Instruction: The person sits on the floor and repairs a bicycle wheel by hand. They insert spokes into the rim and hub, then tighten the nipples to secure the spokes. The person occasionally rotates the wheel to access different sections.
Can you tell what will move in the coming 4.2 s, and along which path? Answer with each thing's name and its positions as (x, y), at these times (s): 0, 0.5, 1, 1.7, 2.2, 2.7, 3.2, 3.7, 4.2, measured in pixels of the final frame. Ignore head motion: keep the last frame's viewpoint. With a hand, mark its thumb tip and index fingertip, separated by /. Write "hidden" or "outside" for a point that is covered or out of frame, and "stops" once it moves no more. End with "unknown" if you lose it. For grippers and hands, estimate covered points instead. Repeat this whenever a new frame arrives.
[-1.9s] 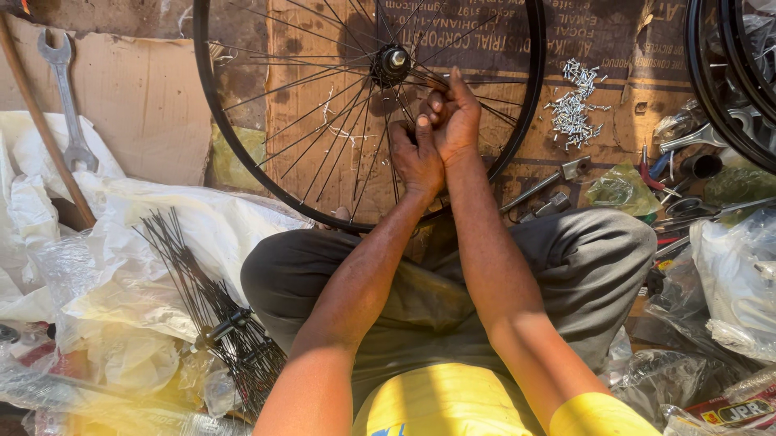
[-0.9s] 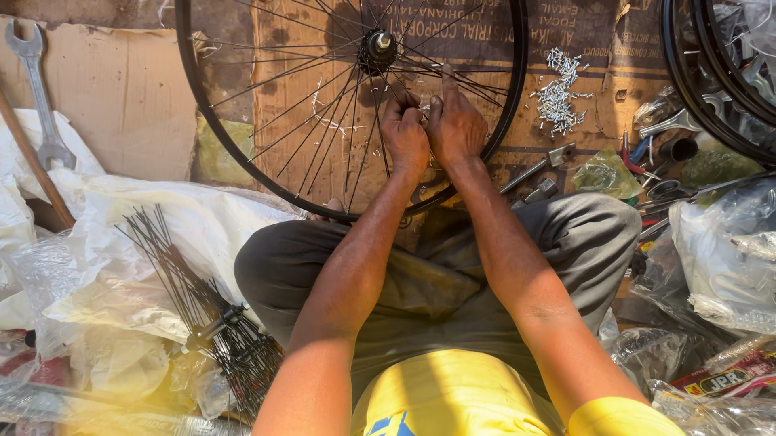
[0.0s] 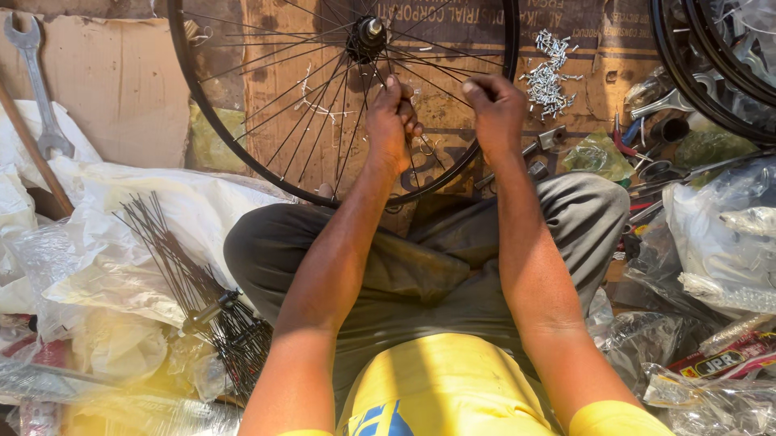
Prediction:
black spoked bicycle wheel: (365, 39) (348, 45) (331, 51) (327, 43) stops
left hand: (392, 78)/(409, 95) (427, 148)/(423, 156) (431, 146)/(423, 142) (432, 125)/(423, 125) (430, 126)/(421, 126) (416, 122)/(407, 117) (443, 137)/(430, 152) (440, 136)/(430, 150) (440, 137)/(434, 145)
right hand: (472, 88)/(474, 84) (506, 115)/(504, 121) (485, 140)/(485, 128) (451, 160)/(454, 155) (439, 159)/(446, 158) (439, 158)/(450, 147) stops

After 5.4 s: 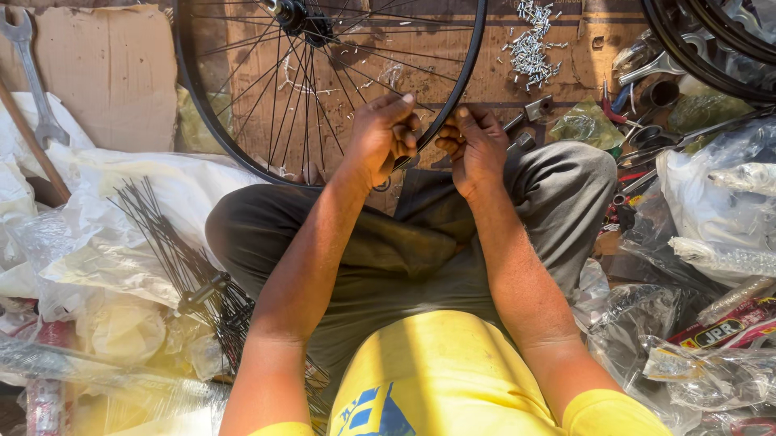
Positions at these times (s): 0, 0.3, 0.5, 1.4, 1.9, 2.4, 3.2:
black spoked bicycle wheel: (310, 25) (303, 24) (291, 29) (300, 22) (300, 27) (300, 28) (346, 27)
left hand: (412, 97)/(409, 105) (412, 98)/(408, 106) (417, 100)/(407, 104) (408, 103)/(399, 108) (409, 110)/(398, 116) (402, 100)/(402, 110) (419, 141)/(416, 130)
right hand: (466, 109)/(463, 109) (455, 119)/(455, 111) (451, 116)/(452, 110) (431, 146)/(420, 103) (455, 107)/(447, 67) (465, 119)/(464, 108) (403, 121)/(405, 121)

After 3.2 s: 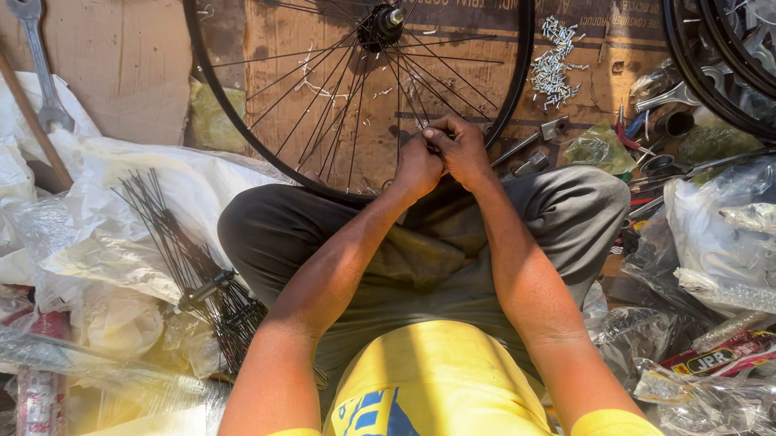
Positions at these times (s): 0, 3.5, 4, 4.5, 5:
black spoked bicycle wheel: (377, 29) (385, 44) (384, 52) (383, 40) (389, 38)

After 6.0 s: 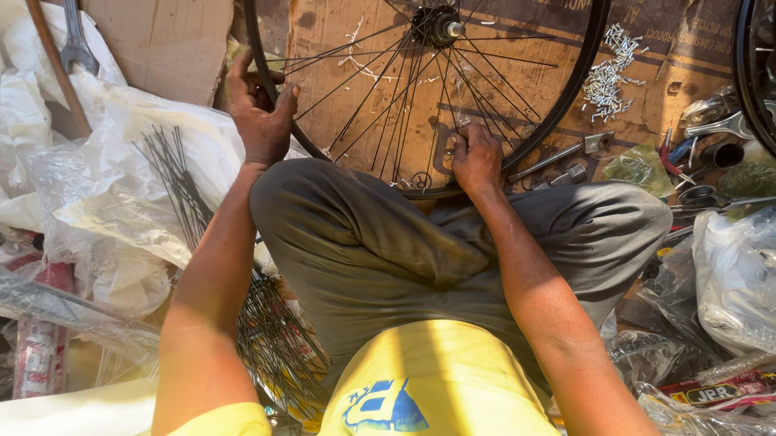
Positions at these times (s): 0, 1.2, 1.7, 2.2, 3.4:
black spoked bicycle wheel: (436, 27) (436, 25) (434, 25) (428, 27) (414, 14)
left hand: (293, 90)/(249, 53) (466, 119)/(462, 121) (481, 147)/(472, 148) (497, 136)/(489, 142) (493, 132)/(480, 129)
right hand: (456, 135)/(464, 135) (464, 138)/(467, 134) (518, 129)/(519, 124) (547, 162)/(547, 159) (495, 165)/(504, 166)

